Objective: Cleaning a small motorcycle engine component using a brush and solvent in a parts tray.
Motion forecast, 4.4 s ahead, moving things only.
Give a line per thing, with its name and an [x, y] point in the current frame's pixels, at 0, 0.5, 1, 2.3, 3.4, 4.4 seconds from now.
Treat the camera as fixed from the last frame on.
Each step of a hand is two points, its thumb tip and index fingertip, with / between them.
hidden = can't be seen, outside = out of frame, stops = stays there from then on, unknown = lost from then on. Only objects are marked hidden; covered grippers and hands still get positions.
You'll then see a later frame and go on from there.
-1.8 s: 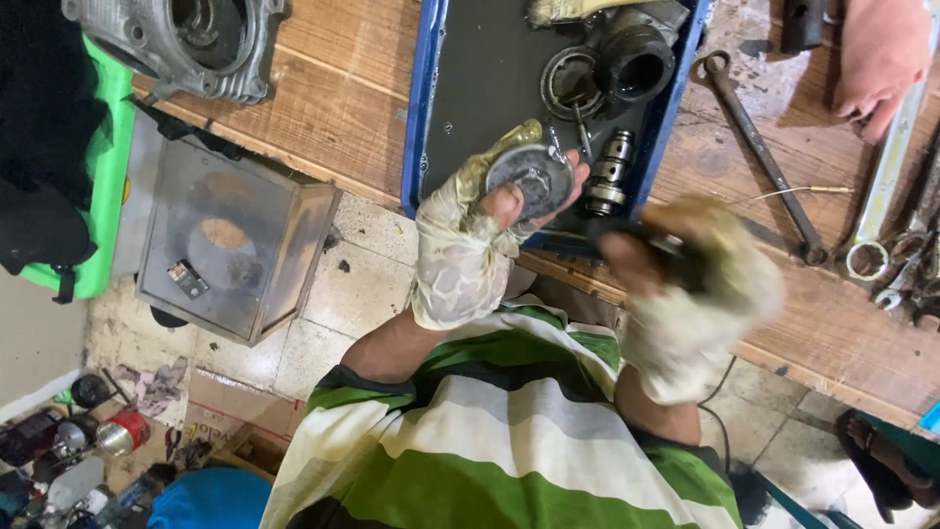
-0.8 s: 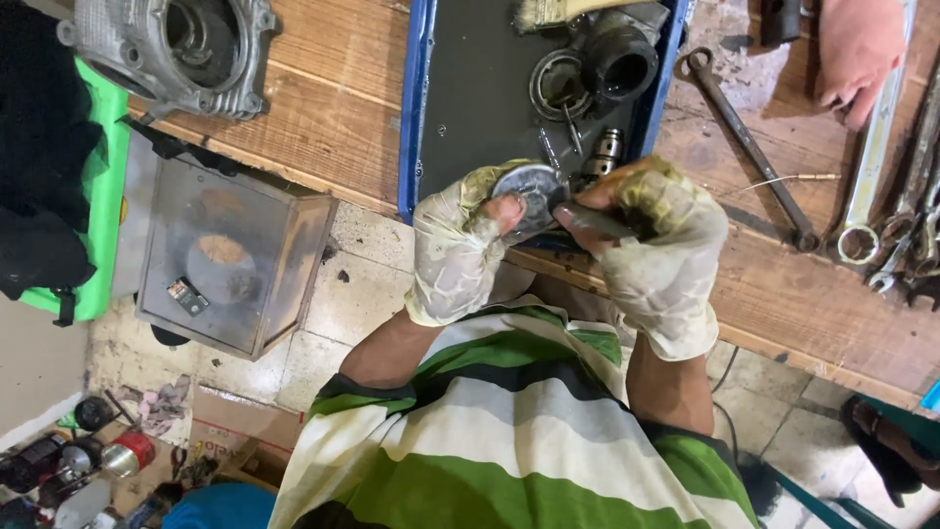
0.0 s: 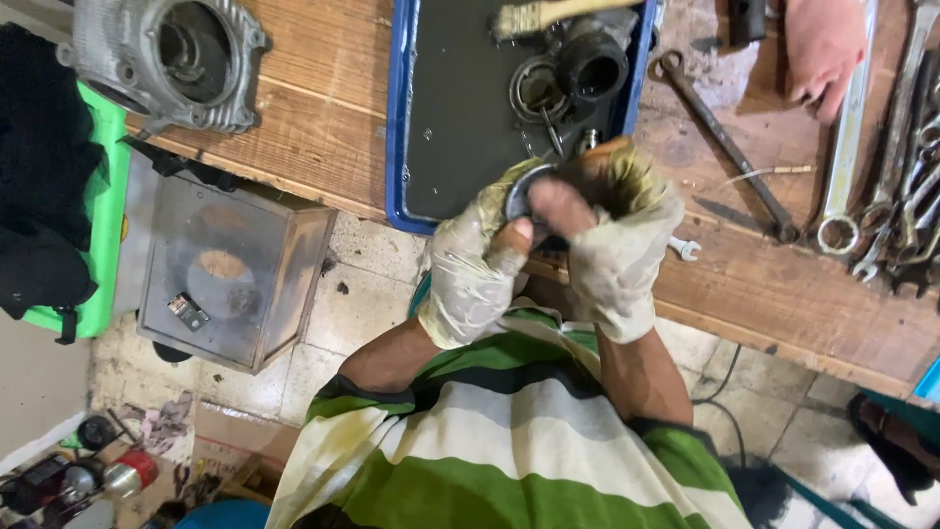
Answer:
round grey metal engine cover: [532, 201] [531, 206] [523, 206] [531, 220] [522, 217] [524, 230]
dark piece of sandpaper: [576, 187] [574, 197] [574, 202] [584, 207] [587, 210] [597, 232]
left hand: [517, 216]/[517, 171] [518, 221]/[520, 183] [513, 221]/[516, 183] [534, 208]/[535, 181] [531, 232]/[526, 187] [528, 255]/[530, 209]
right hand: [539, 188]/[570, 189] [536, 194]/[558, 193] [530, 203]/[557, 195] [549, 212]/[578, 203] [544, 200]/[569, 187] [543, 230]/[581, 200]

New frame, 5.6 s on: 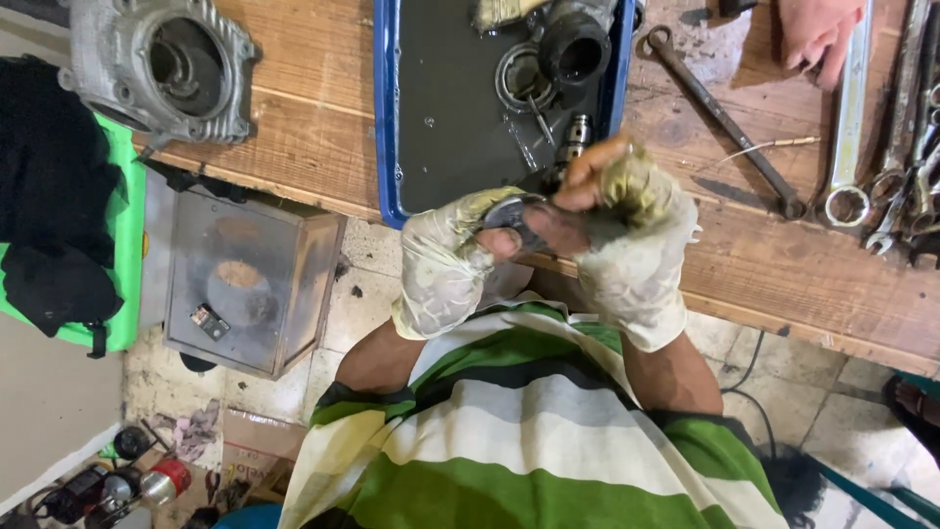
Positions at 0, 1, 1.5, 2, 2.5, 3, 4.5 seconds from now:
round grey metal engine cover: [515, 220] [515, 202] [513, 197] [511, 174] [505, 191] [512, 184] hidden
dark piece of sandpaper: [573, 217] [589, 197] [579, 190] [568, 165] [557, 187] [566, 194] hidden
left hand: [524, 235]/[519, 197] [525, 210]/[519, 166] [513, 204]/[525, 188] [528, 193]/[512, 140] [512, 201]/[502, 167] [519, 188]/[507, 155] [424, 144]/[475, 109]
right hand: [535, 197]/[562, 202] [538, 189]/[568, 195] [546, 174]/[580, 192] [531, 157]/[568, 158] [525, 182]/[553, 158] [533, 182]/[571, 183] [533, 137]/[517, 115]

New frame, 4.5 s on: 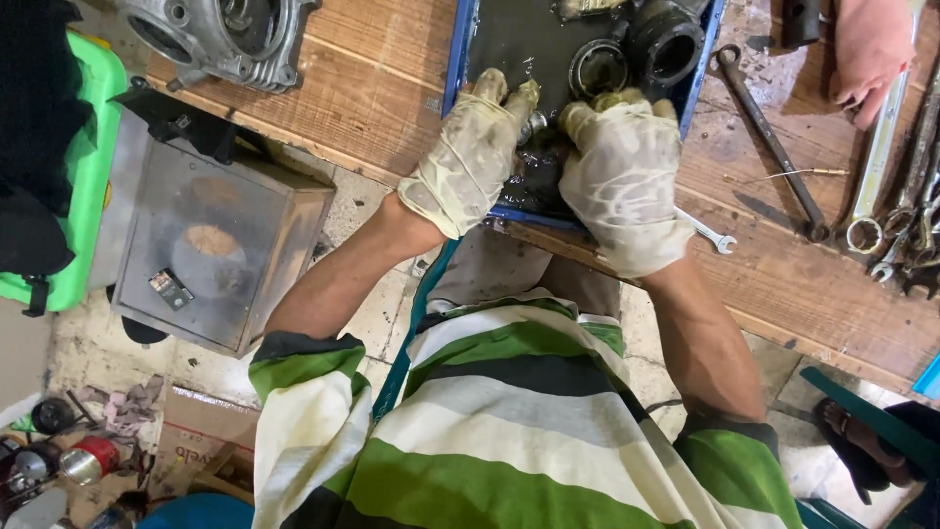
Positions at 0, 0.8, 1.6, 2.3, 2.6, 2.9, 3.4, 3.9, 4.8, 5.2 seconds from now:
round grey metal engine cover: hidden [524, 94] [576, 130] [575, 153] [576, 151] [557, 175] [552, 160] [545, 143] [559, 164] [545, 158]
dark piece of sandpaper: hidden [618, 127] [610, 152] [619, 144] [652, 135] [591, 155] [601, 155] [668, 146] [629, 158] [567, 177]
left hand: [474, 130]/[531, 103] [508, 100]/[503, 106] [555, 149]/[563, 128] [577, 190]/[574, 150] [560, 163]/[568, 133] [552, 175]/[554, 168] [542, 179]/[551, 143] [511, 109]/[555, 138] [548, 119]/[549, 149] [538, 115]/[549, 142]
right hand: [588, 138]/[577, 115] [590, 115]/[601, 103] [592, 137]/[621, 132] [625, 113]/[623, 111] [670, 113]/[660, 121] [566, 137]/[598, 137] [584, 143]/[598, 150] [640, 127]/[680, 128] [606, 190]/[626, 134] [563, 202]/[579, 142]

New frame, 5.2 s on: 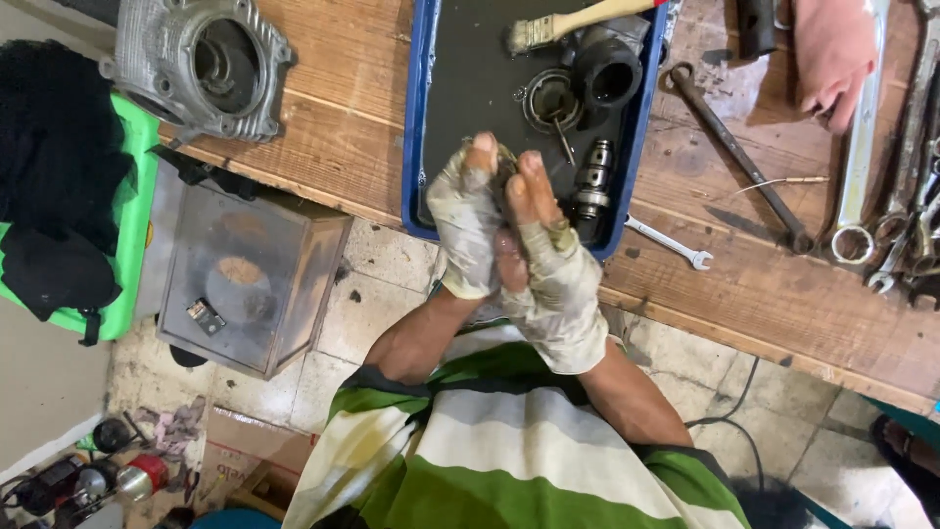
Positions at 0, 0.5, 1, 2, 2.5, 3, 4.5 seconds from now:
round grey metal engine cover: [504, 184] [502, 177] [512, 191] [510, 200] [511, 204] [515, 214] [524, 260]
dark piece of sandpaper: [508, 206] [499, 224] [520, 214] [523, 225] [519, 235] [522, 231] hidden
left hand: [493, 143]/[505, 169] [500, 172]/[503, 158] [521, 168]/[529, 178] [529, 159]/[540, 176] [535, 151]/[543, 182] [527, 184]/[533, 216] [517, 205]/[532, 224]
right hand: [510, 229]/[512, 172] [520, 238]/[556, 181] [527, 240]/[531, 189] [529, 238]/[532, 189] [529, 240]/[537, 188] [521, 252]/[523, 210] [546, 299]/[528, 253]

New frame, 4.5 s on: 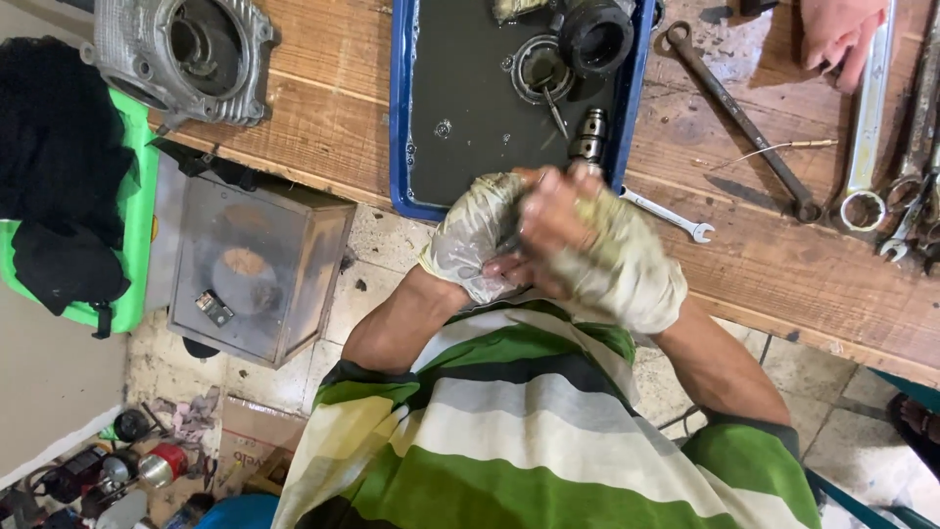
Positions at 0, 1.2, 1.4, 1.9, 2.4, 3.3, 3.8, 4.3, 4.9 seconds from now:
round grey metal engine cover: [513, 232] [513, 194] [524, 191] [505, 200] [513, 224] [502, 236] [485, 232] [486, 263] [508, 180]
dark piece of sandpaper: hidden [554, 197] [572, 159] [524, 197] hidden hidden hidden hidden hidden
left hand: [504, 175]/[519, 194] [493, 145]/[525, 155] [519, 164]/[537, 173] [506, 130]/[525, 137] [525, 176]/[524, 185] [519, 186]/[495, 219] [473, 166]/[483, 184] [473, 227]/[485, 251] [514, 115]/[498, 155]
right hand: [538, 272]/[517, 225] [554, 224]/[564, 160] [569, 185]/[570, 142] [536, 266]/[509, 210] [584, 163]/[544, 182] [567, 207]/[514, 216] [690, 62]/[650, 53] outside [560, 190]/[528, 174]

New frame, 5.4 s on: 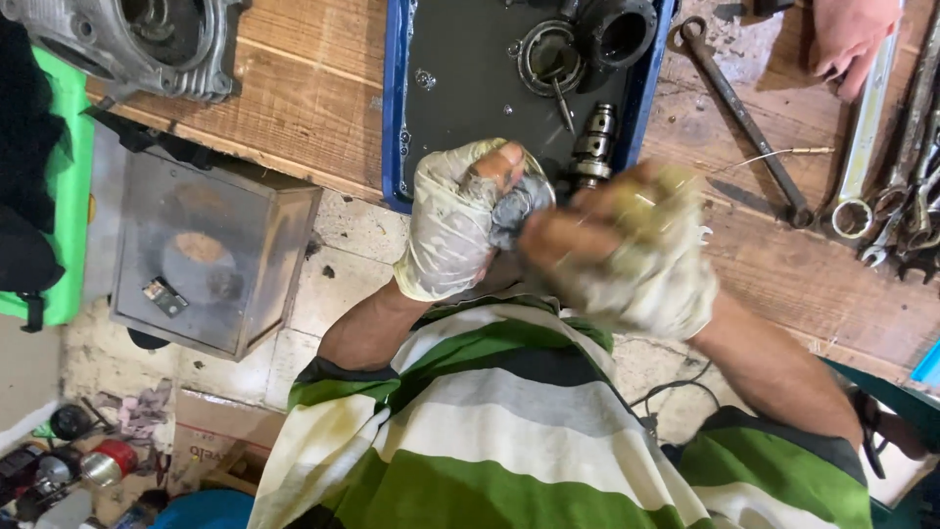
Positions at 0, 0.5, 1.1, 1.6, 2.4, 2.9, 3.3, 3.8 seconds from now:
round grey metal engine cover: [520, 206] [525, 172] [532, 187] [541, 197] [563, 206] [525, 234] hidden hidden
dark piece of sandpaper: hidden hidden hidden hidden [597, 177] [549, 248] hidden hidden
left hand: [515, 147]/[489, 194] [499, 161]/[543, 198] [520, 151]/[516, 176] [528, 157]/[529, 190] [551, 175]/[573, 161] [534, 205]/[545, 198] [522, 190]/[547, 186] [525, 171]/[561, 173]
right hand: [661, 190]/[649, 230] [543, 201]/[556, 182] [668, 172]/[604, 208] [555, 226]/[549, 229] [610, 171]/[605, 142] [570, 245]/[539, 215] [545, 274]/[514, 242] [568, 251]/[517, 228]

